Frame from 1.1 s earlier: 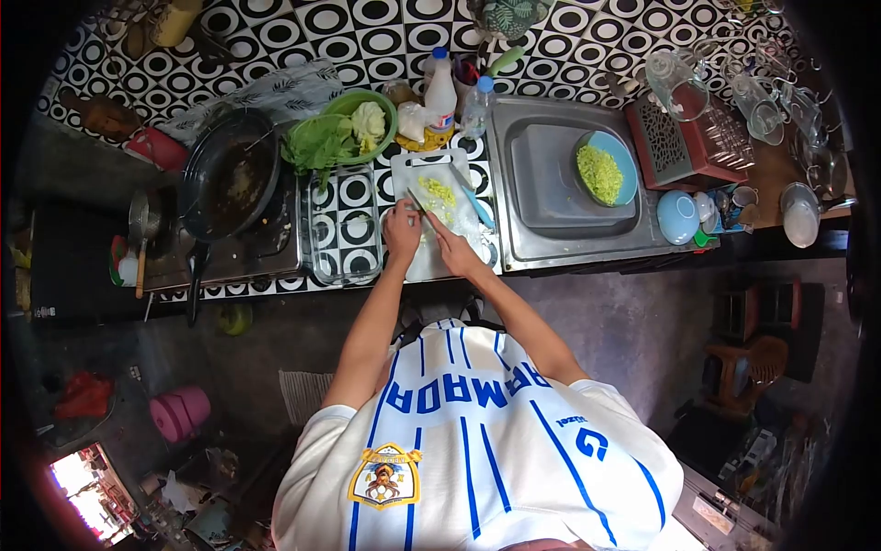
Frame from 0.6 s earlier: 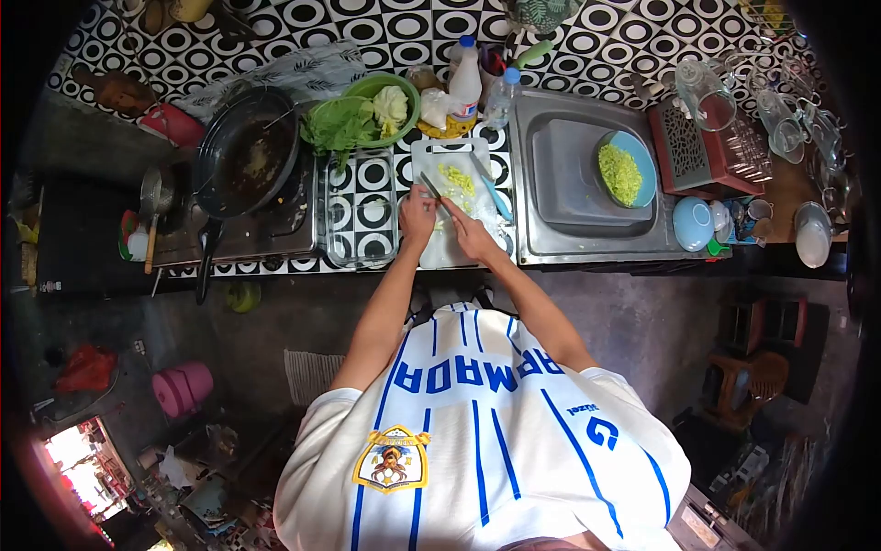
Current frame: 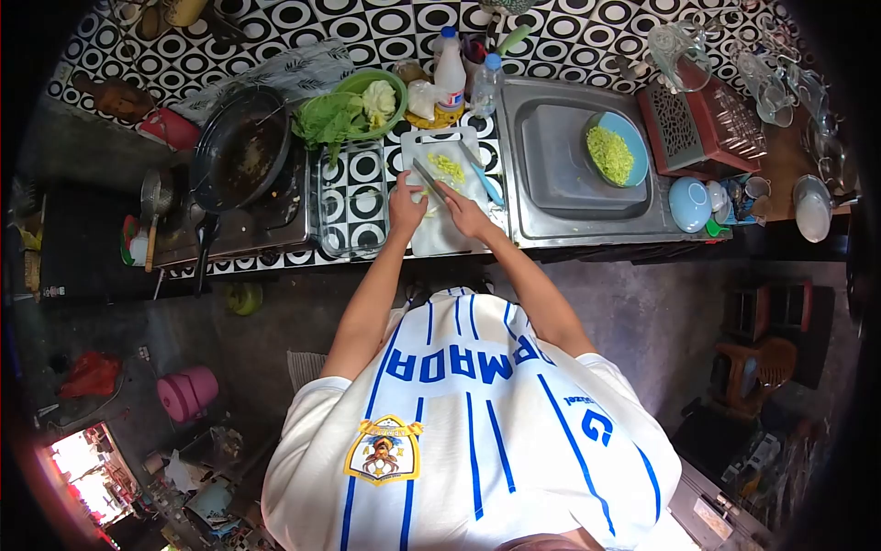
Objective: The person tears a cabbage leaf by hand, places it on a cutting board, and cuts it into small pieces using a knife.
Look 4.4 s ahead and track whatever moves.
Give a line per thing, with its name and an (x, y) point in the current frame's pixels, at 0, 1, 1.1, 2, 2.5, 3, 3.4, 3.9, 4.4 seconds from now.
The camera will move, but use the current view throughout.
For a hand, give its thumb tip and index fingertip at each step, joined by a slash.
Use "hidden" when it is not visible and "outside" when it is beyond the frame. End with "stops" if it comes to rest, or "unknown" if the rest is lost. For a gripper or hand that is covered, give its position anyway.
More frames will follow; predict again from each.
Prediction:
steel kitchen knife: (431, 182) (428, 184) (436, 177) (455, 209) (465, 210) (465, 211) (450, 214) stops
pale cabbage leaf piece: (424, 198) (425, 200) (425, 198) (428, 207) (432, 205) (433, 208) stops
left hand: (424, 196)/(409, 172) (421, 196)/(406, 174) (425, 199)/(409, 175) (422, 216)/(429, 197) (432, 215)/(429, 196) (435, 210)/(432, 203) stops
right hand: (447, 199)/(438, 183) (448, 201)/(436, 183) (458, 198)/(448, 179) (471, 233)/(465, 212) (480, 237)/(476, 214) (481, 239)/(476, 217) (465, 239)/(460, 217) (469, 239)/(467, 215) (465, 243)/(461, 221)

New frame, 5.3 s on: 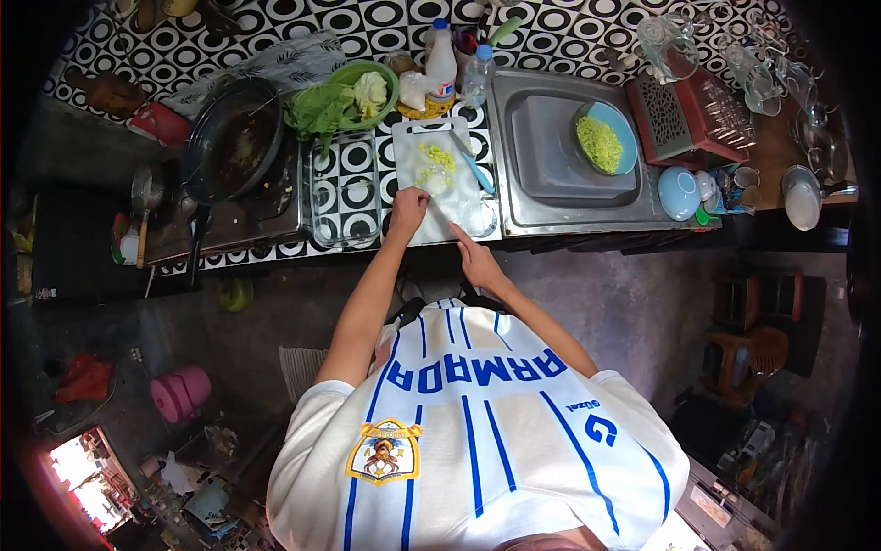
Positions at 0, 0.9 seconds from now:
steel kitchen knife: (440, 216) (427, 193)
right hand: (462, 244)/(454, 224) (443, 217)/(436, 197)

